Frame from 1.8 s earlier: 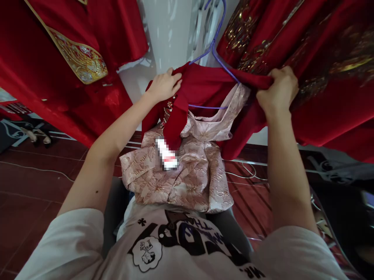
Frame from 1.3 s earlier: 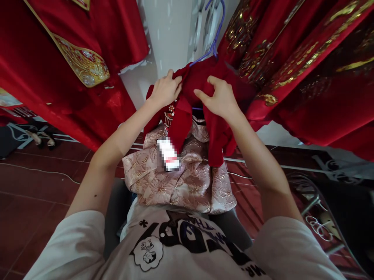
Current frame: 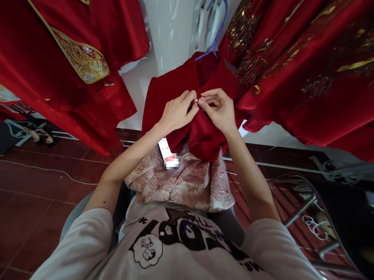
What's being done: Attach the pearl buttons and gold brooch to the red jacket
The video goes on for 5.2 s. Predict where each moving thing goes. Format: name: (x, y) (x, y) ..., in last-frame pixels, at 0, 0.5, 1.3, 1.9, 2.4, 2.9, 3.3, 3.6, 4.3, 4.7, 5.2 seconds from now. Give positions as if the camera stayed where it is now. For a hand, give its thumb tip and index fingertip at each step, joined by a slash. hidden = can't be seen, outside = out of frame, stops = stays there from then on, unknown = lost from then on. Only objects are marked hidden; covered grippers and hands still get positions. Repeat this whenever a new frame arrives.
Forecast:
red jacket: (195, 106) (196, 106) (194, 105) (194, 97) stops
pearl flower button clasp: (200, 100) (202, 97) (202, 102) (208, 100) (201, 102) stops
left hand: (198, 103)/(196, 103) (199, 104)/(197, 104) (193, 110)/(195, 112) (201, 108)/(207, 108) (195, 112)/(197, 112) (178, 115)/(174, 110) (178, 118)/(173, 113) (178, 118)/(178, 115) (179, 115)/(181, 113) stops
right hand: (198, 104)/(200, 96) (201, 100)/(201, 94) (195, 109)/(201, 99) (195, 111)/(206, 89) (222, 124)/(230, 117) (201, 134)/(205, 123) (181, 121)/(186, 115) (181, 119)/(186, 113) (181, 119)/(184, 114) (182, 118)/(186, 113) (179, 118)/(184, 112)

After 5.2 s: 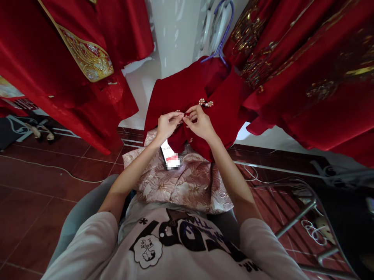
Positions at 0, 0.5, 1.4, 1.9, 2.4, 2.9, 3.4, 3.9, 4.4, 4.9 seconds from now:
left hand: (183, 116)/(184, 115) (182, 119)/(185, 115) (181, 121)/(186, 118) (181, 122)/(182, 113) (192, 131)/(188, 129) (194, 123)/(187, 130) (194, 121)/(191, 128) (183, 121)/(183, 112) (181, 111)/(183, 110) (181, 114)/(183, 112)
right hand: (182, 118)/(187, 113) (184, 117)/(187, 112) (184, 117)/(189, 114) (182, 124)/(188, 114) (187, 138)/(193, 132) (190, 141)/(197, 136) (191, 126)/(200, 118) (192, 126)/(196, 123) (190, 118)/(195, 117) (185, 116)/(187, 114)

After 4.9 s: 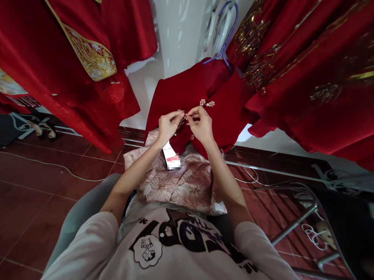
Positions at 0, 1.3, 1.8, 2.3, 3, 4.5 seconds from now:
left hand: (183, 114)/(185, 112) (183, 117)/(185, 115) (181, 121)/(185, 116) (182, 118)/(184, 115) (184, 116)/(185, 114) (200, 139)/(195, 143)
right hand: (187, 116)/(189, 115) (187, 117)/(191, 116) (184, 119)/(184, 115) (185, 116)/(184, 117) (187, 114)/(185, 116) (197, 136)/(199, 133)

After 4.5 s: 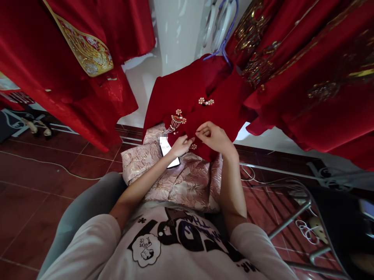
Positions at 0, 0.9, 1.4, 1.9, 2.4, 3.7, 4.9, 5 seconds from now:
left hand: (199, 137)/(194, 141) (182, 141)/(183, 133) (176, 138)/(177, 132) (177, 139)/(179, 137) (180, 136)/(180, 135) (179, 137)/(181, 137) stops
right hand: (196, 134)/(198, 131) (198, 141)/(201, 138) (197, 143)/(198, 137) (184, 139)/(188, 133) (182, 136)/(184, 133) (183, 136)/(182, 135) (181, 135)/(183, 131) (180, 136)/(184, 131)

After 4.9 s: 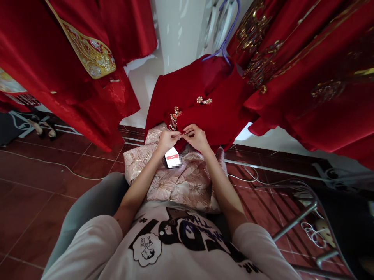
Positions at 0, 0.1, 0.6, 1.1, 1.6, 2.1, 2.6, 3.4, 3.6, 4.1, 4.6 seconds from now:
gold tassel brooch: (175, 118) (175, 118) (175, 118) (175, 118) (175, 118) (175, 118) (175, 118) (175, 118) (175, 118) (183, 115) (180, 115)
left hand: (180, 136)/(182, 138) (180, 137)/(182, 139) (180, 138)/(181, 142) (182, 137)/(181, 137) (182, 136)/(183, 136) (183, 139)/(182, 138) (184, 139)/(184, 139) (183, 139)/(182, 134) (187, 134)/(181, 132) (186, 114)/(187, 115) (197, 113)/(191, 124)
right hand: (182, 135)/(185, 132) (182, 136)/(185, 131) (185, 136)/(187, 131) (182, 135)/(186, 131) (188, 130)/(190, 129) (188, 130)/(190, 129) (185, 133)/(187, 131) (185, 141)/(183, 134) (187, 140)/(186, 133) (194, 136)/(196, 130) (195, 138)/(199, 135)

